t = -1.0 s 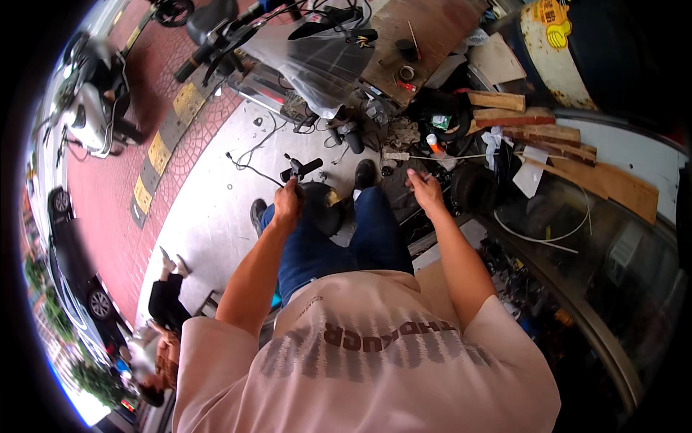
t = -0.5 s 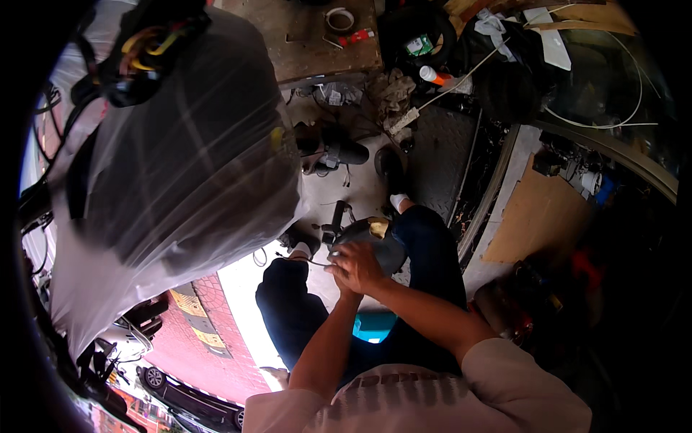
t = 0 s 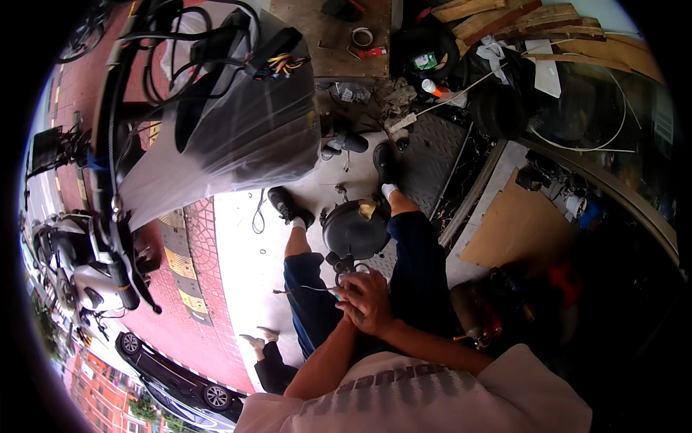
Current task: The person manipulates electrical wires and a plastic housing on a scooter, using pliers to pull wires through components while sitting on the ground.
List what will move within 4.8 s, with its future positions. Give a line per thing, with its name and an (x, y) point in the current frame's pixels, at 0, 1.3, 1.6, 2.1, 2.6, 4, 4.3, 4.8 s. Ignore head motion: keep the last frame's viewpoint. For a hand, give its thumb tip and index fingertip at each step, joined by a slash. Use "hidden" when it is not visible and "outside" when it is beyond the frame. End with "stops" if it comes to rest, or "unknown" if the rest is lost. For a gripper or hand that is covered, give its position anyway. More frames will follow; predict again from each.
black throttle grip with cable: (343, 265) (334, 184) (343, 185) (339, 222) (336, 205) stops
black-handled scissors: hidden (353, 179) (352, 167) (364, 195) (402, 147) (348, 177) stops
left hand: (363, 281)/(367, 279) (355, 180)/(358, 189) (356, 188)/(351, 191) (337, 194)/(342, 188) (324, 173)/(329, 176) (326, 172)/(331, 170) (319, 175)/(317, 166) (328, 171)/(324, 166)
right hand: (341, 305)/(337, 290) (353, 186)/(352, 177) (333, 181)/(339, 166) (338, 190)/(341, 190) (406, 131)/(394, 128) (346, 188)/(346, 164) (344, 188)/(343, 164) (353, 190)/(352, 169)

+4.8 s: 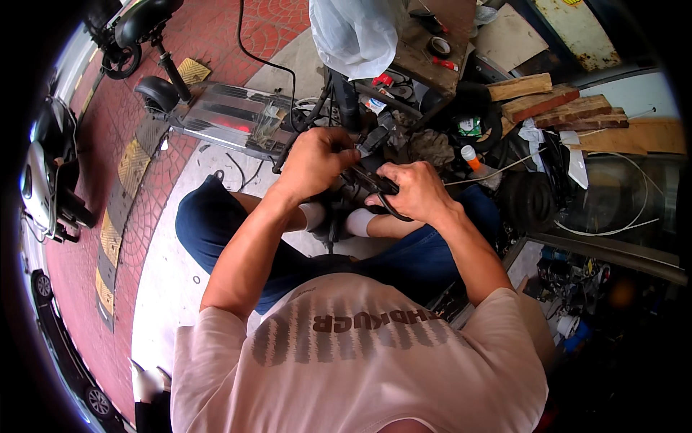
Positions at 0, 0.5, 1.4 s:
black-handled scissors: (375, 186) (412, 172) (392, 166)
left hand: (354, 154)/(349, 149) (367, 155)/(363, 161) (357, 165)/(361, 167)
right hand: (371, 207)/(381, 175) (378, 179)/(398, 156) (374, 175)/(384, 158)

